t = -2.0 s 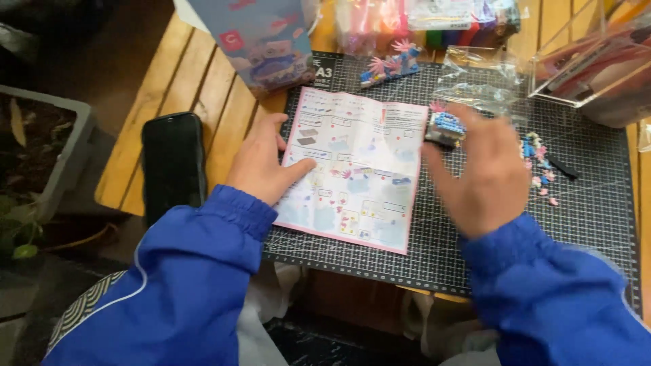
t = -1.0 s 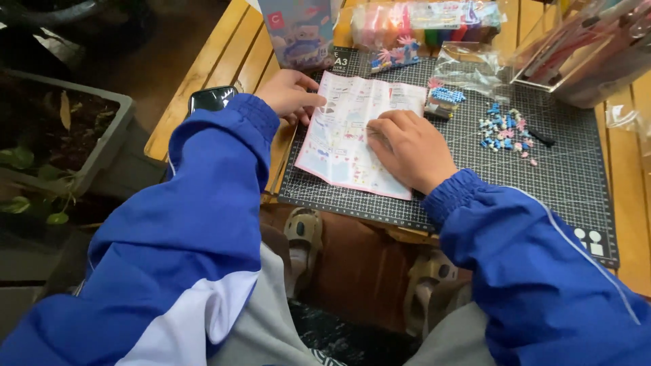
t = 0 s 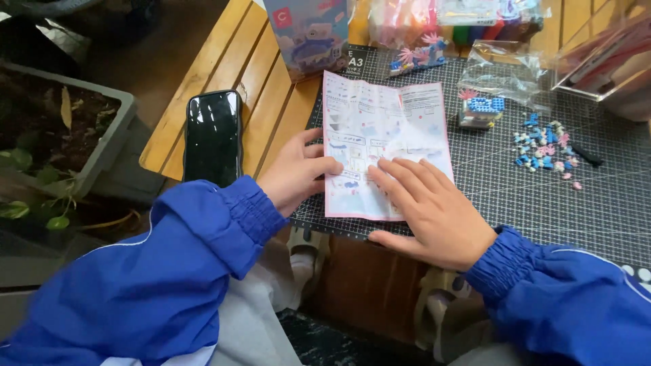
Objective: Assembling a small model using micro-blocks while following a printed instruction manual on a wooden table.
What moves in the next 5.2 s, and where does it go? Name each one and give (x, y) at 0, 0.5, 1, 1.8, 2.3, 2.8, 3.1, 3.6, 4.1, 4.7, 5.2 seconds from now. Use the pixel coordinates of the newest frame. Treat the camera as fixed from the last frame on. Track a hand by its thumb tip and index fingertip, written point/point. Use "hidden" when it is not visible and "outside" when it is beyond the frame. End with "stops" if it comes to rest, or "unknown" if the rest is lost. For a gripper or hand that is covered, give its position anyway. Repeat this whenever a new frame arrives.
pink-bordered instruction sheet: (387, 148) (413, 147) (446, 181) (447, 186) (439, 186) (440, 193) (448, 199) (456, 202) (454, 196) (459, 194) (473, 184)
left hand: (341, 167)/(328, 132) (342, 189)/(362, 145) (347, 215)/(377, 171) (347, 215)/(380, 174) (343, 215)/(376, 174) (341, 217)/(374, 180) (348, 223)/(380, 185) (347, 222)/(382, 188) (346, 222)/(381, 191) (359, 213)/(386, 196) (368, 245)/(398, 218)
right hand: (370, 238)/(369, 170) (404, 238)/(398, 192) (425, 290)/(424, 239) (433, 299)/(426, 243) (415, 321)/(420, 265) (557, 244)/(530, 204) (539, 240)/(503, 210) (527, 239)/(495, 225) (523, 235)/(497, 227) (527, 233)/(502, 219) (540, 219)/(517, 205)

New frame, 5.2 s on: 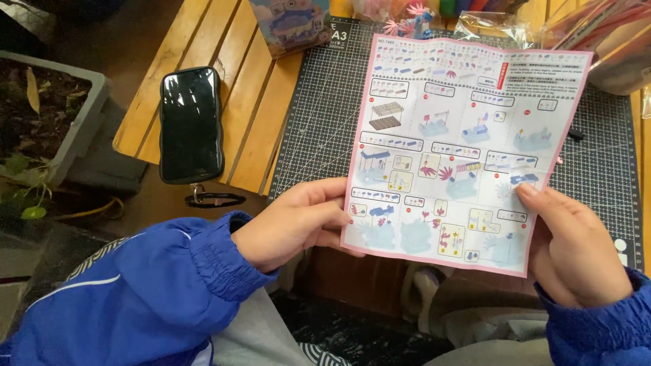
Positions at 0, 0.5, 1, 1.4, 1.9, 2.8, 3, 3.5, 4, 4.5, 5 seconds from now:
pink-bordered instruction sheet: (458, 155) (356, 160) (278, 221) (274, 221) (429, 102) (255, 44) (287, 61) (422, 105) (435, 132) (440, 131) (462, 127)
left hand: (353, 218)/(383, 191) (371, 212)/(372, 209) (364, 182)/(407, 182) (361, 184)/(407, 191) (350, 187)/(365, 152) (195, 128)/(194, 87) (214, 135)/(212, 93) (321, 168)/(330, 126) (336, 183)/(343, 144) (353, 195)/(364, 160) (359, 212)/(373, 173)
right hand: (522, 188)/(501, 175) (395, 312)/(412, 226) (313, 345)/(297, 310) (318, 349)/(304, 323) (494, 170)/(500, 168) (401, 185)/(391, 171) (427, 172)/(405, 149) (486, 160)/(458, 142) (500, 182)/(475, 171) (437, 229)/(461, 195) (384, 247)/(370, 232)

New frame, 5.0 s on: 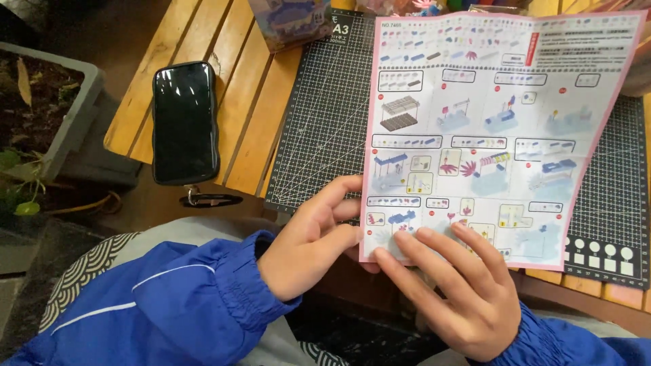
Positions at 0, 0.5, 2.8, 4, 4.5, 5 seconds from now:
pink-bordered instruction sheet: (486, 144) (486, 147) (472, 219) (401, 198) (356, 166) (367, 178)
left hand: (369, 232)/(384, 189) (372, 233)/(395, 189) (393, 248)/(403, 223) (326, 245)/(342, 214) (285, 219)/(290, 189) (296, 229)/(304, 195)
right hand: (397, 272)/(381, 256) (399, 274)/(383, 258) outside (533, 125)/(546, 113) (477, 145)/(480, 134) (559, 101)/(559, 94)

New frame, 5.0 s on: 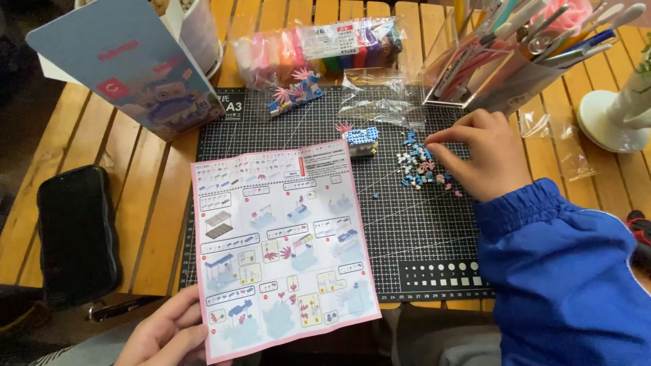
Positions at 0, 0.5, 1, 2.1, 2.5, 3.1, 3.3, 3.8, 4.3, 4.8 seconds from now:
pink-bordered instruction sheet: (283, 248) (297, 254) (302, 239) (272, 222) (280, 227) (304, 229) (309, 228) (334, 209) (345, 223) (295, 255)
tiny blue block: (375, 196) (375, 196) hidden (378, 195) (389, 188) hidden hidden hidden hidden hidden
left hand: (210, 328)/(220, 283) (222, 328)/(234, 285) (233, 312)/(246, 270) (208, 306)/(220, 259) (213, 308)/(227, 264) (236, 314)/(250, 263) (238, 313)/(255, 259) (228, 318)/(247, 262) (224, 327)/(254, 264) (220, 321)/(233, 270)
right hand: (429, 147)/(429, 140) (423, 146)/(428, 142) (420, 142)/(426, 142) (387, 208)/(382, 194) (396, 196)/(397, 189) (391, 193)/(395, 181) (410, 174)/(411, 163) (433, 201)/(421, 228) (439, 200)/(441, 233) (390, 241)/(385, 259)

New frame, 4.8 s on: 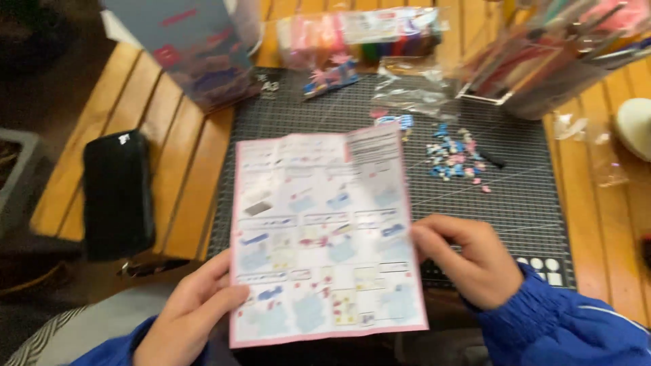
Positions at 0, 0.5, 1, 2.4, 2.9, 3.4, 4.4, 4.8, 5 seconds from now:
pink-bordered instruction sheet: (323, 236) (306, 221) (285, 216) (267, 212) stops
clear bag of pink and blue micro-blocks: (330, 75) (330, 75) (330, 75) (345, 151) (384, 248) (389, 284) (385, 270) stops
left hand: (248, 290)/(261, 245) (236, 284)/(240, 238) (238, 273)/(237, 223) (241, 232)/(212, 183) (309, 305)/(318, 241) (297, 316)/(323, 256) (300, 325)/(313, 242) (302, 344)/(310, 249) (303, 344)/(312, 243)
right hand: (416, 232)/(409, 250) (490, 162)/(487, 157) (480, 130)/(479, 118) (400, 122)/(407, 129) (444, 238)/(410, 245) (379, 291)/(348, 292) (379, 286)/(348, 272) (384, 296)/(373, 321) (387, 296)/(354, 294)

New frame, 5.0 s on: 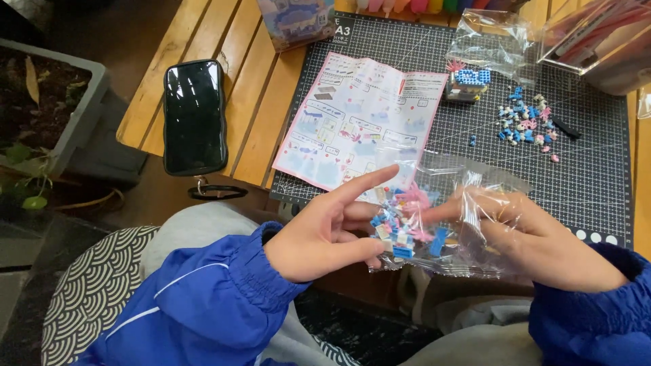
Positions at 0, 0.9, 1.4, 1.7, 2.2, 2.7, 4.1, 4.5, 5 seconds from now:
clear bag of pink and blue micro-blocks: (442, 218) (444, 218) (445, 217) (451, 217) (444, 221) (437, 217) (431, 228) (438, 241) (442, 230)
left hand: (386, 247)/(394, 167) (378, 237)/(390, 171) (379, 238)/(389, 171) (383, 248)/(395, 169) (384, 234)/(394, 177) (380, 225)/(391, 180) (376, 235)/(397, 208) (393, 229)/(402, 223) (384, 218)/(399, 216)
right hand: (470, 217)/(424, 221) (461, 204)/(429, 244) (465, 206)/(413, 207) (463, 202)/(427, 220) (448, 217)/(417, 233) (430, 231)/(408, 235) (415, 236)/(411, 236) (431, 236)/(419, 239) (470, 206)/(456, 200)

